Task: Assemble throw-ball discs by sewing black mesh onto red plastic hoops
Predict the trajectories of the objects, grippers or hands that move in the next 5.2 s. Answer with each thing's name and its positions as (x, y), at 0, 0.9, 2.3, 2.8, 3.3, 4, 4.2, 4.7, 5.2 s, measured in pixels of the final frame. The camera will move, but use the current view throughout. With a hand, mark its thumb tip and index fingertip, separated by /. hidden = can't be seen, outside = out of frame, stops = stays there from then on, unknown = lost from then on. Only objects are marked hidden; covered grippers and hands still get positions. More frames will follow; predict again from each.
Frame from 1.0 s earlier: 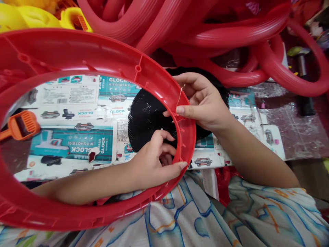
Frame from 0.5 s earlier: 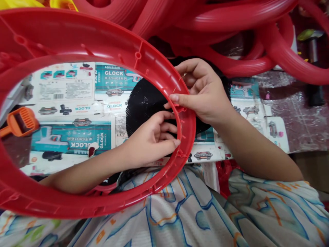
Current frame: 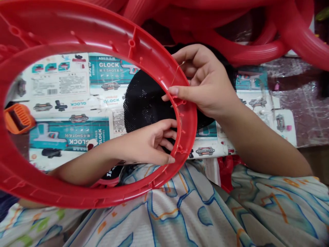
red plastic hoop half with inner pegs: (88, 104) (70, 112) (70, 132) (67, 131) (70, 134) (60, 108) (67, 106) (71, 107) (80, 114)
thin copper wire string: (176, 74) (142, 47) (135, 32) (129, 29) (126, 30) (168, 36) (201, 37) (193, 106) (185, 106)
left hand: (177, 162)/(189, 131) (156, 125)/(163, 94) (153, 118)/(163, 93) (151, 117)/(155, 104) (151, 116)/(151, 110) (159, 128)/(165, 91) (164, 133)/(170, 98) (168, 137)/(167, 118) (172, 144)/(175, 120)

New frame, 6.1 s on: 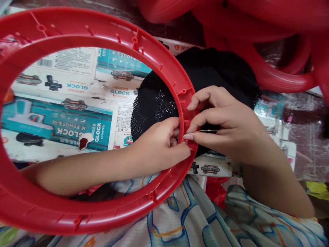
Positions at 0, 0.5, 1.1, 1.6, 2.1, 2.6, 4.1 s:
red plastic hoop half with inner pegs: (87, 120) (87, 121) (91, 117) (93, 109) (90, 108) (89, 113) (92, 114)
thin copper wire string: (221, 136) (237, 131) (228, 144) (237, 153) (238, 148) (223, 105) (247, 76)
left hand: (190, 146)/(192, 137) (186, 144)/(186, 140) (186, 148)/(190, 145) (178, 147)/(173, 148) (179, 147)/(175, 147) (183, 149)/(183, 144) (199, 125)/(199, 117)
right hand: (186, 130)/(189, 134) (183, 132)/(187, 135) (190, 130)/(192, 136) (185, 135)/(188, 138) (189, 133)/(187, 139) (187, 121)/(188, 119) (191, 112)/(193, 116)

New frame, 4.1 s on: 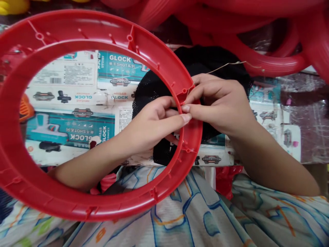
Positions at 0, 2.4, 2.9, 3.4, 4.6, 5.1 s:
red plastic hoop half with inner pegs: (97, 115) (148, 138) (136, 138) (135, 135) (137, 133) (134, 135)
thin copper wire string: (224, 66) outside outside (154, 10) (147, 28) (160, 5)
left hand: (190, 116)/(191, 109) (158, 78)/(156, 67) unknown
right hand: (182, 105)/(184, 108) (190, 67)/(185, 83) (183, 80)/(177, 85) (188, 122)/(184, 119) (183, 118)/(184, 114) (178, 111)/(176, 93)

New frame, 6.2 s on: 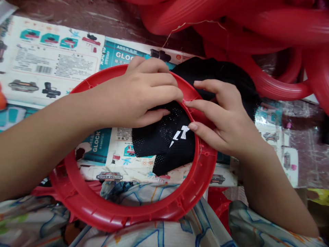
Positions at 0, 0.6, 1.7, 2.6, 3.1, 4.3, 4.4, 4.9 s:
red plastic hoop half with inner pegs: (134, 147) (135, 147) (129, 147) (129, 147) (126, 144) (131, 145) (131, 145) (135, 149)
thin copper wire string: (185, 24) (195, 22) (187, 28) (187, 29) (183, 28) (182, 31) (184, 29) (201, 27)
left hand: (166, 106)/(179, 104) (165, 104)/(182, 104) (183, 116)/(178, 111) (183, 116)/(178, 111) (178, 116)/(180, 111) (180, 116)/(184, 110) stops
right hand: (187, 127)/(184, 104) (201, 132)/(195, 130) (207, 146)/(199, 144) (194, 134)/(200, 136) (197, 132)/(196, 134) (199, 131)/(195, 137) stops

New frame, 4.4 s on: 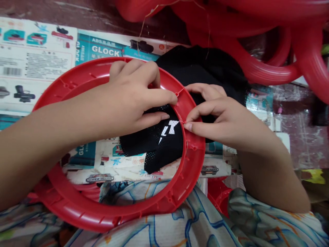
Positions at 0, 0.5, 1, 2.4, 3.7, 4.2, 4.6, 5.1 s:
red plastic hoop half with inner pegs: (117, 143) (122, 146) (122, 148) (112, 124) (103, 99) (106, 97) (107, 100) (108, 103)
thin copper wire string: (157, 7) (176, 2) outside (219, 111) (233, 108) (232, 103) (225, 120) (221, 115)
left hand: (167, 107)/(172, 101) (164, 108)/(170, 102) (175, 120)/(165, 104) (149, 160)/(167, 154) (158, 160)/(170, 151) (158, 161)/(171, 150) (159, 160)/(172, 149) (160, 159)/(171, 150)
right hand: (188, 123)/(185, 129) (188, 124)/(186, 129) (186, 121)/(185, 125) (188, 115)/(186, 112) (188, 100)/(185, 104) (186, 95)/(186, 101) (182, 98)/(179, 104) (182, 98)/(176, 91)

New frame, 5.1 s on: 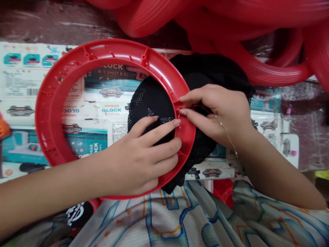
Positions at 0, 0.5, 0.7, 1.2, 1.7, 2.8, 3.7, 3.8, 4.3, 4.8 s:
red plastic hoop half with inner pegs: (116, 118) (122, 117) (122, 119) (118, 119) (114, 119) (98, 113) (103, 115) (103, 111) (104, 111) (98, 110)
thin copper wire string: (221, 125) (219, 123) (220, 124) (230, 119) (218, 91) (196, 148) (191, 155) (190, 157) (192, 162) (195, 162)
left hand: (164, 165)/(174, 156) (158, 161)/(179, 144) (157, 159)/(178, 141) (163, 160)/(176, 140) (162, 162)/(179, 139) (101, 173)/(143, 180) (140, 169)/(136, 157) (153, 162)/(151, 155) (148, 153)/(150, 158) (148, 150)/(151, 154)
right hand: (183, 108)/(177, 101) (184, 108)/(176, 96) (187, 107)/(177, 94) (192, 100)/(180, 90) (177, 92)/(174, 84) (163, 138)/(170, 142) (158, 147)/(167, 146) (157, 150)/(166, 148) (161, 151)/(164, 150) (161, 143)/(159, 145)

